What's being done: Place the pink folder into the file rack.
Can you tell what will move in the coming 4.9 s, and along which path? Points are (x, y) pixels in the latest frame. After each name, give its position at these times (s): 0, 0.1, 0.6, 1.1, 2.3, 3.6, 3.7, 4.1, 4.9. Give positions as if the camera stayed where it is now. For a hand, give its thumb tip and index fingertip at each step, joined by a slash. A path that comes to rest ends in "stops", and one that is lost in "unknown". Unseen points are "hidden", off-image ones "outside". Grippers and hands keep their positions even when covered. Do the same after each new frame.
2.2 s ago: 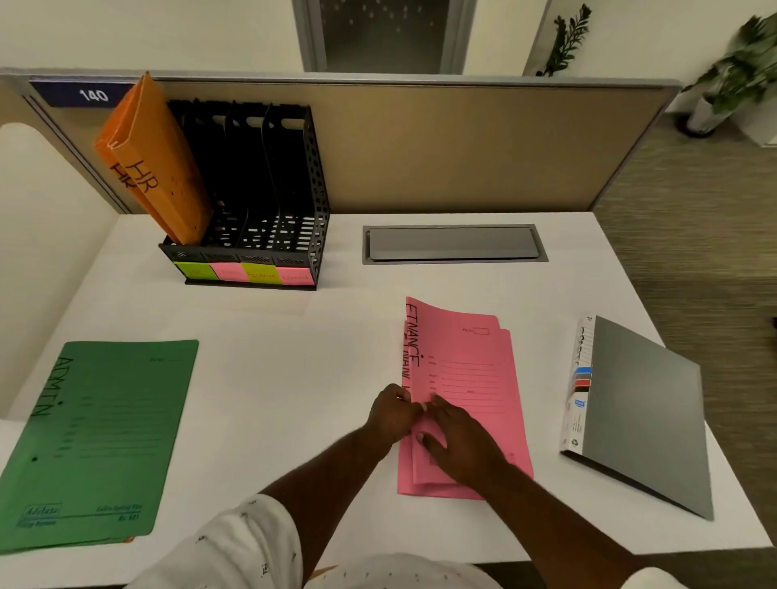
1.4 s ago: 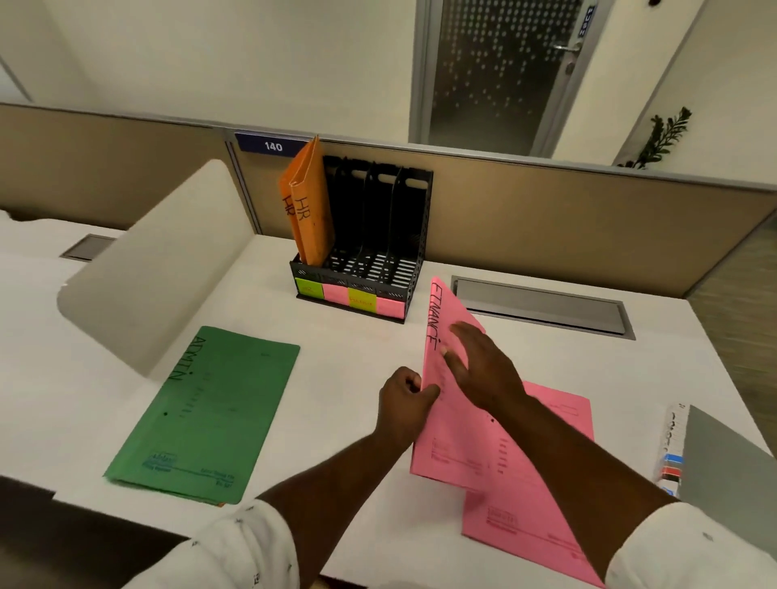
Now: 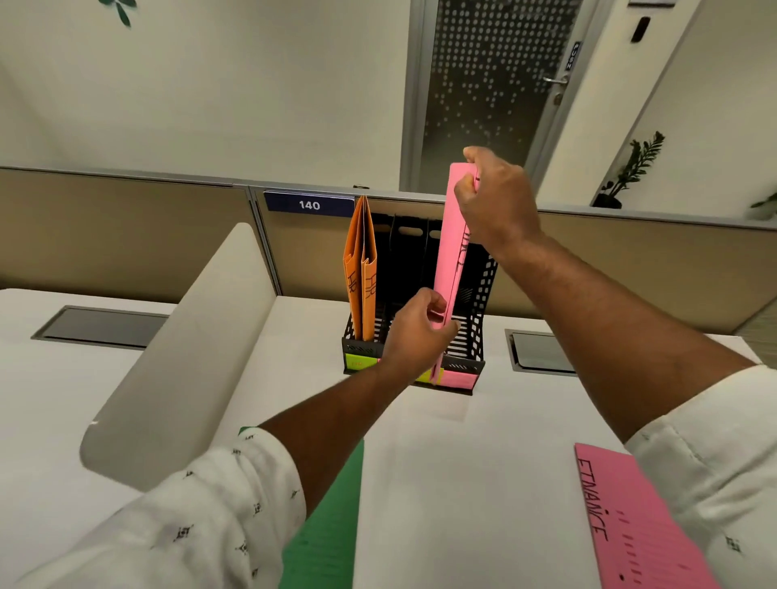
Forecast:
pink FINANCE folder: (452, 265) (448, 256) (439, 256) (436, 266) (433, 276) stops
pink FINANCE folder: (643, 528) (643, 528) (643, 528) (643, 528) (643, 528) (643, 528) (652, 557) (667, 561) (577, 488)
left hand: (456, 322)/(446, 308) (453, 314)/(444, 299) (444, 308)/(436, 288) (442, 316)/(430, 289) (450, 477)/(421, 417) outside/(614, 561) (660, 588)/(604, 553) (667, 582)/outside (622, 524)/(601, 523)
right hand: (469, 171)/(470, 146) (467, 171)/(467, 147) (446, 207)/(446, 188) (430, 276)/(442, 247) (485, 495)/(510, 449) outside/(683, 582) outside/(684, 586) outside/(703, 587) (598, 418)/(592, 377)

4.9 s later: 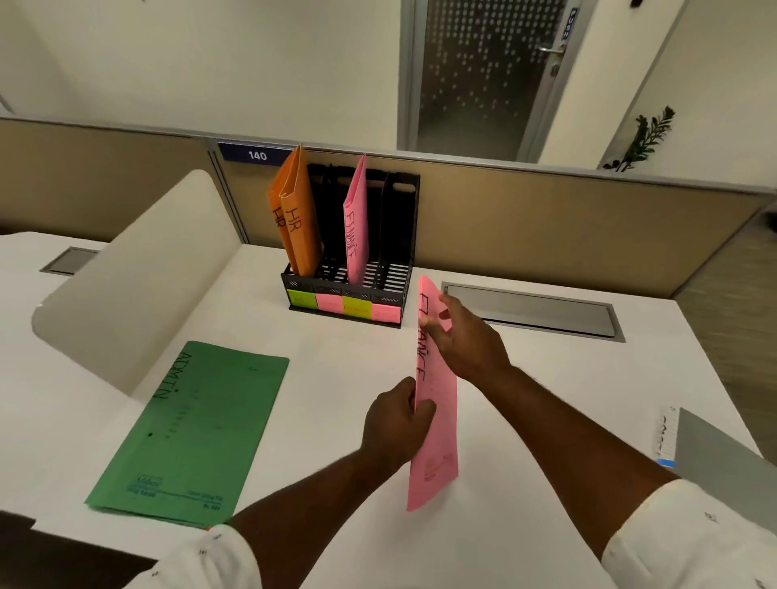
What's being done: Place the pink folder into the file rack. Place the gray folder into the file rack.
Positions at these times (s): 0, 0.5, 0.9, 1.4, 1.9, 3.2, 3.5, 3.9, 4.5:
pink FINANCE folder: (435, 391) (376, 310) (371, 240) (373, 202) (367, 199) (367, 228) stops
left hand: (426, 395)/(423, 403) (375, 344)/(365, 349) (374, 276)/(360, 253) (372, 227)/(359, 209) (359, 226)/(337, 186) (349, 269)/(324, 227) (346, 344)/(324, 299) (368, 413)/(353, 363) (528, 489)/(504, 434)
right hand: (418, 312)/(437, 289) (362, 244)/(377, 210) (360, 176)/(372, 141) (361, 131)/(369, 100) (355, 167)/(363, 139) (337, 258)/(354, 232) (343, 334)/(365, 308) (389, 419)/(416, 393) (566, 495)/(587, 466)

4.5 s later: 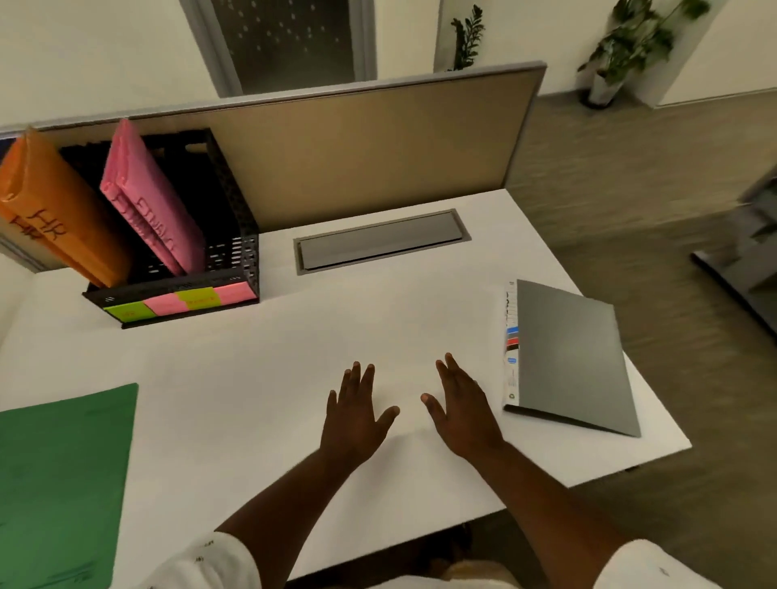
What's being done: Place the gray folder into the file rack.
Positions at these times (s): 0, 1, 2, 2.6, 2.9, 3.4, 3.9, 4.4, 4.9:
gray SPORTS folder: (568, 355) (565, 355) (447, 335) (262, 332) (188, 328) (130, 298) (160, 323) (170, 343) (100, 247)
left hand: (395, 405)/(366, 365) (534, 361)/(519, 372) (438, 355)/(423, 358) (238, 385)/(218, 389) (166, 393)/(132, 396) (70, 349)/(45, 319) (66, 363)/(54, 326) (61, 379)/(43, 338) (50, 287)/(8, 251)
right hand: (426, 395)/(441, 361) (542, 407)/(548, 377) (464, 388)/(460, 360) (186, 277)/(222, 229) (75, 276)/(100, 238) outside (15, 241)/(34, 197) (14, 258)/(32, 225) outside

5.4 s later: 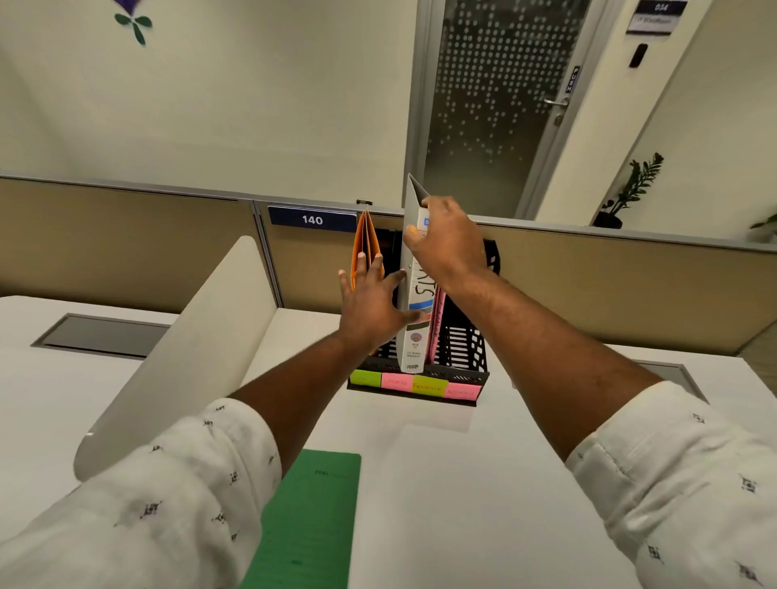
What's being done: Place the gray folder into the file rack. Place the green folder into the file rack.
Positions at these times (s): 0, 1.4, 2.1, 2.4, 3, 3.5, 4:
gray SPORTS folder: (416, 282) (407, 297) stops
green ADMIN folder: (310, 522) (310, 522) (310, 522) (310, 522) (277, 559) (291, 554) (366, 526)
left hand: (426, 310)/(401, 267) (403, 340)/(373, 284) (347, 545)/(320, 483) outside/(270, 536) outside/(178, 573) (233, 561)/outside (349, 547)/(358, 537)
right hand: (410, 224)/(426, 199) (408, 332)/(420, 300) (382, 550)/(392, 497) outside/(360, 562) outside outside/(361, 567) (394, 475)/(400, 450)

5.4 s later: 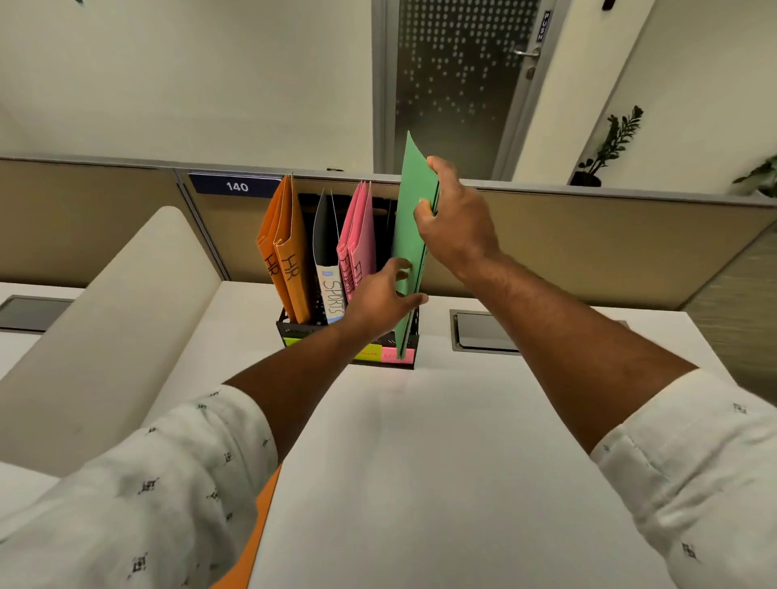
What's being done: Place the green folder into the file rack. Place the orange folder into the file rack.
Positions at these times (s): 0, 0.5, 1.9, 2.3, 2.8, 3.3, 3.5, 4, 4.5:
green ADMIN folder: (412, 243) (403, 235) (405, 242) (400, 252) (394, 256) stops
left hand: (427, 295)/(407, 262) (411, 280)/(398, 248) (397, 269)/(393, 236) (393, 271)/(385, 245) (393, 289)/(369, 261) (416, 432)/(384, 381) (412, 482)/(376, 424) (377, 552)/(341, 488) outside/(185, 525)
right hand: (425, 201)/(438, 156) (409, 199)/(421, 160) (392, 190)/(410, 186) (383, 232)/(390, 205) (386, 278)/(398, 243) (424, 437)/(438, 395) (434, 486)/(448, 433) (410, 564)/(428, 499) outside/(315, 548)

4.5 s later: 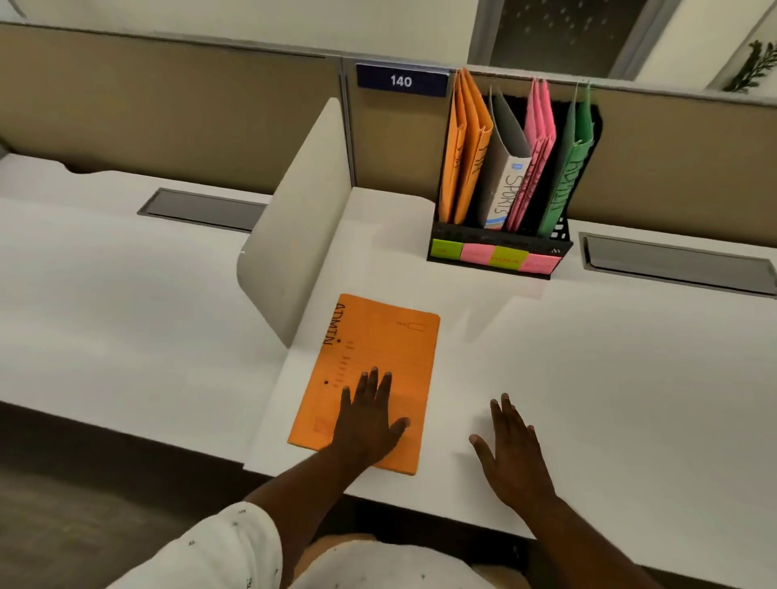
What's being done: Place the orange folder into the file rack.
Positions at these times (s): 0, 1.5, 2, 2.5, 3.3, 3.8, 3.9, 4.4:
green ADMIN folder: (568, 164) (568, 164) (568, 164) (568, 164) (568, 164) (579, 124) (579, 120) (565, 162)
orange ADMIN folder: (369, 379) (460, 364) (582, 340) (640, 263) (651, 133) (622, 145) stops
left hand: (404, 417)/(381, 372) (443, 356)/(445, 357) (603, 344)/(588, 345) (670, 313)/(642, 323) (665, 200)/(637, 181) (620, 193)/(615, 137) (617, 189)/(613, 128) (617, 176)/(610, 97)
right hand: (473, 438)/(495, 402) (492, 396)/(502, 375) (614, 287)/(619, 264) (688, 177)/(711, 148) (725, 42)/(741, 6) (661, 93)/(681, 54) (662, 91)/(679, 51) (662, 78)/(665, 55)

